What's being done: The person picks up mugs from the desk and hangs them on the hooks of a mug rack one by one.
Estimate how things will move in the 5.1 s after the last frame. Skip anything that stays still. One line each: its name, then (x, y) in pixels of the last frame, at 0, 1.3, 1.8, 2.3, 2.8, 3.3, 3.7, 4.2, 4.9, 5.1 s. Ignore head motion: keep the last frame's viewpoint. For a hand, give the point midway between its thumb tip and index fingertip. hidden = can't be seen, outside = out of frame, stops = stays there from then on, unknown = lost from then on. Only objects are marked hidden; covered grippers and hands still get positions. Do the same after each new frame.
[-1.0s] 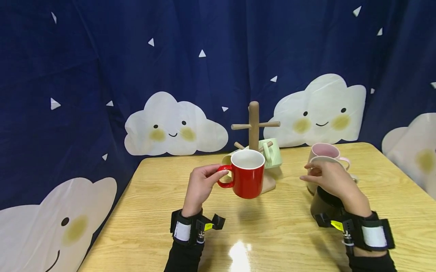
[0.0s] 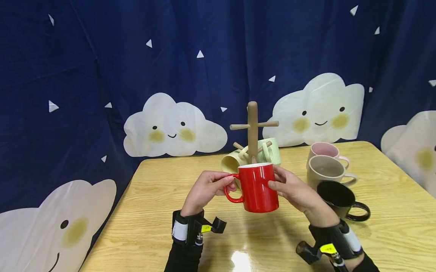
red mug: (258, 187) (280, 174) (273, 174) (270, 175) (265, 177) (257, 177) stops
left hand: (236, 180) (214, 170) (214, 171) (217, 173) (217, 173) (219, 174) (219, 174) (218, 174) (215, 174) (216, 179)
right hand: (267, 171) (279, 161) (277, 162) (273, 165) (270, 170) (268, 177) (271, 175) (290, 158) (298, 163) (296, 176)

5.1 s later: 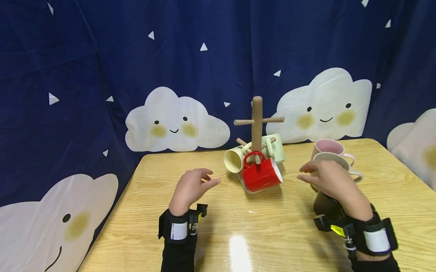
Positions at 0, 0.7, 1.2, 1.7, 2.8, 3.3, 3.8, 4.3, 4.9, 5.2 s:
black mug: (326, 206) (326, 206) (326, 206) (338, 201) (266, 164) (242, 182) (242, 182) (241, 182) (235, 179) (230, 173)
left hand: (218, 176) (220, 177) (220, 177) (221, 179) (220, 178) (218, 176) (216, 153) (244, 166) (241, 167) (235, 162)
right hand: (301, 173) (305, 177) (340, 172) (361, 204) (296, 160) (268, 174) (268, 175) (265, 174) (296, 158) (297, 162)

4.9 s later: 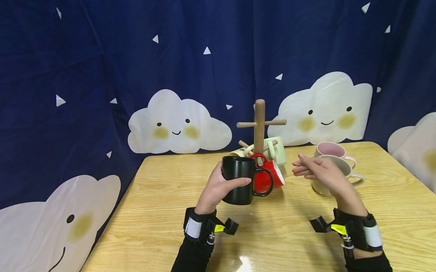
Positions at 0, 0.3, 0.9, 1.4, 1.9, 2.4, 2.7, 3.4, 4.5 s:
black mug: (238, 181) (233, 174) (226, 143) (238, 145) (241, 146) stops
left hand: (244, 169) (238, 163) (223, 134) (236, 136) (239, 135) (239, 138) (233, 141) (196, 154) (222, 180)
right hand: (298, 160) (299, 164) (297, 167) (297, 167) (294, 168) (293, 169) (293, 169) (304, 165) (301, 169)

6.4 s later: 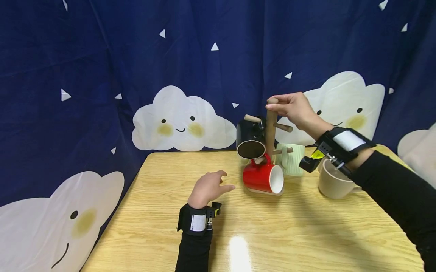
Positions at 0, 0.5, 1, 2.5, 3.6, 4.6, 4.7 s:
large beige mug: (337, 181) (337, 181) (337, 181) (337, 181) (359, 181) (306, 183) (294, 185)
right hand: (269, 105) (268, 107) (274, 106) (365, 174) (382, 176) (324, 166) (314, 169)

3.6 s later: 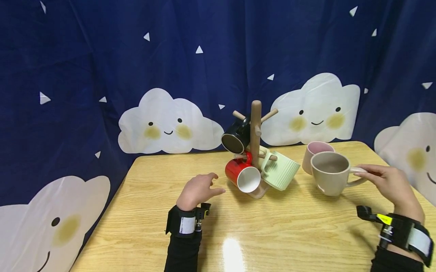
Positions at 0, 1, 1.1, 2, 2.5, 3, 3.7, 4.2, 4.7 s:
large beige mug: (330, 173) (274, 172) (265, 175) (247, 185) (247, 184) (244, 182) (233, 177) (232, 173) (241, 154)
left hand: (224, 184) (224, 183) (224, 183) (227, 156) (247, 163) (245, 165) (235, 161) (231, 159) (232, 142)
right hand: (358, 169) (304, 162) (294, 165) (272, 175) (274, 173) (270, 169) (305, 153) (310, 161) (307, 162)

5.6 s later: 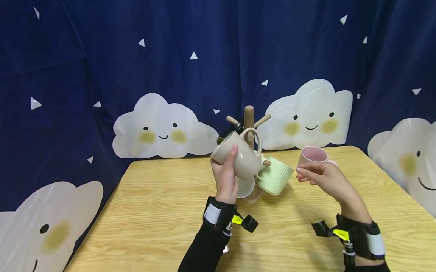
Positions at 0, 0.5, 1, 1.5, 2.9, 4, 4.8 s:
large beige mug: (237, 156) (241, 156) (246, 158) stops
left hand: (231, 146) (229, 153) (226, 152) (189, 158) (211, 194) (212, 193) (215, 195)
right hand: (300, 169) (296, 171) (298, 170) (312, 167) (304, 180) (245, 114) (248, 112)

